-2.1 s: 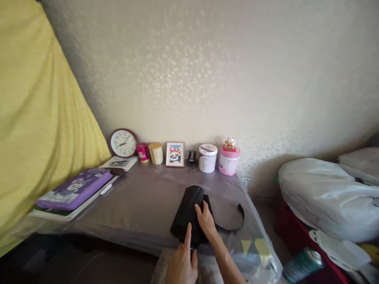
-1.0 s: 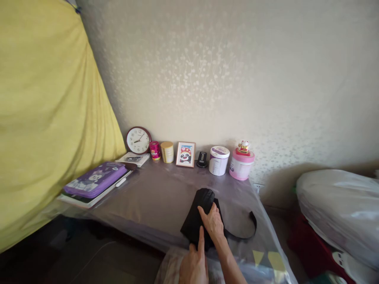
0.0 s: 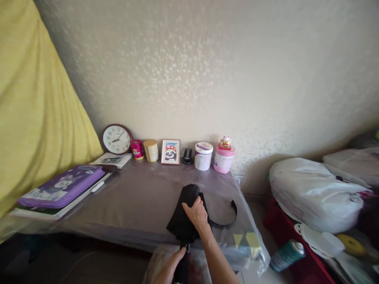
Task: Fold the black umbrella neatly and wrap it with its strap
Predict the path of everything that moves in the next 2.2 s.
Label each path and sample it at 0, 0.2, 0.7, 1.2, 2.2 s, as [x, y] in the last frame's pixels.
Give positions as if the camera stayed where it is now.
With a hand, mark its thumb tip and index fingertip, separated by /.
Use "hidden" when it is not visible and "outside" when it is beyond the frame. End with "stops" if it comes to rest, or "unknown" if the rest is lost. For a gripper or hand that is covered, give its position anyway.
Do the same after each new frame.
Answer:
black folding umbrella: [186, 216] [186, 217] [188, 217] [194, 216] [200, 220]
right hand: [185, 204]/[198, 197] [185, 204]/[198, 197] [189, 202]/[198, 200] [195, 201]/[195, 200] [205, 205]/[195, 208]

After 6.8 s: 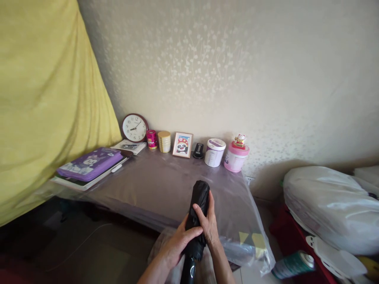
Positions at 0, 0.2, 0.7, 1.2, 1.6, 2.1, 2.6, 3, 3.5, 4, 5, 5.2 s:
black folding umbrella: [197, 221] [197, 223] [191, 223] [189, 224] [191, 224] [198, 222] [201, 222] [200, 220] [199, 217] [198, 218] [199, 212] [201, 212]
left hand: [201, 228]/[200, 213] [199, 228]/[201, 215] [199, 227]/[198, 211] [198, 228]/[196, 210] [200, 232]/[197, 214] [202, 232]/[201, 213] [202, 238]/[196, 219] [193, 220]/[201, 230] [200, 233]/[192, 214] [189, 249]/[191, 217] [186, 237]/[192, 214] [187, 239]/[190, 214]
right hand: [196, 205]/[209, 190] [196, 207]/[195, 201] [197, 209]/[195, 216] [189, 213]/[186, 217] [187, 212]/[186, 212] [203, 199]/[203, 197] [213, 191]/[212, 190] [214, 195]/[199, 199] [212, 200]/[212, 197] [200, 200]/[196, 196] [228, 207]/[225, 205] [215, 209]/[208, 202]

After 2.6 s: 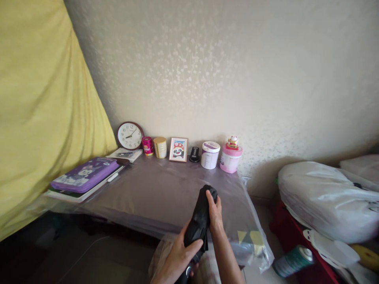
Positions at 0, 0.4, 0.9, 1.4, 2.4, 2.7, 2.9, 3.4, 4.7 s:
black folding umbrella: [200, 223] [198, 222] [198, 219] [197, 220] [197, 214] [199, 214] [198, 216] [198, 214] [198, 204]
left hand: [201, 238]/[195, 221] [191, 222]/[200, 232] [198, 234]/[191, 216] [189, 252]/[189, 220] [186, 240]/[190, 216] [186, 242]/[188, 217] [186, 243]/[186, 217] [190, 237]/[183, 217] [181, 231]/[183, 218]
right hand: [209, 192]/[209, 191] [210, 196]/[196, 201] [210, 201]/[210, 198] [198, 202]/[193, 199] [225, 206]/[222, 205] [212, 209]/[205, 203] [206, 217]/[192, 209] [236, 215]/[231, 211] [233, 218]/[228, 215]

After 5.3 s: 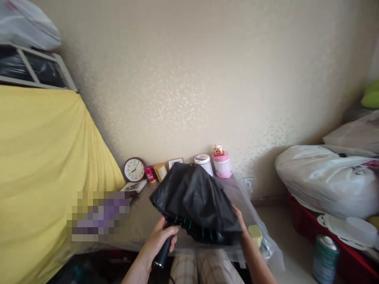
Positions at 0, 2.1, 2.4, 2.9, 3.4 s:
black folding umbrella: [194, 205] [202, 216] [204, 217] [208, 219] [210, 224]
left hand: [179, 226]/[176, 223] [200, 244]/[195, 234] [197, 246]/[189, 231] [198, 250]/[197, 232] [196, 254]/[198, 234]

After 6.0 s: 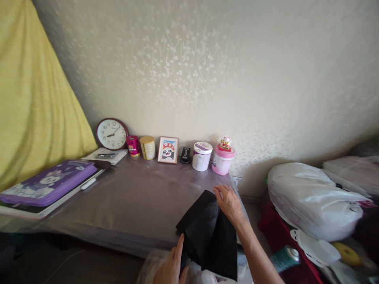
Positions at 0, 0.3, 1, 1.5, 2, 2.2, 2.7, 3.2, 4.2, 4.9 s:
black folding umbrella: [207, 234] [203, 224] [208, 222] stops
right hand: [215, 191]/[213, 192] [214, 210]/[215, 204] [206, 222]/[216, 204] [223, 229]/[225, 219] [227, 225]/[227, 228] [219, 219]/[217, 223] [200, 216]/[198, 219] [194, 217]/[192, 221] [191, 223]/[185, 229] [201, 220]/[195, 217]

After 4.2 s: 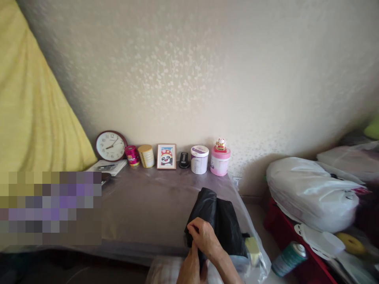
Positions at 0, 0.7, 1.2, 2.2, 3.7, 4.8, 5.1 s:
left hand: [204, 262]/[199, 239] [202, 265]/[197, 234] [202, 263]/[196, 233] [196, 255]/[193, 231] [196, 259]/[193, 233] stops
right hand: [192, 225]/[187, 231] [202, 221]/[196, 219] [203, 200]/[199, 196] [220, 214]/[216, 208] [231, 236]/[233, 226] [194, 228]/[190, 218] [194, 225]/[189, 218]

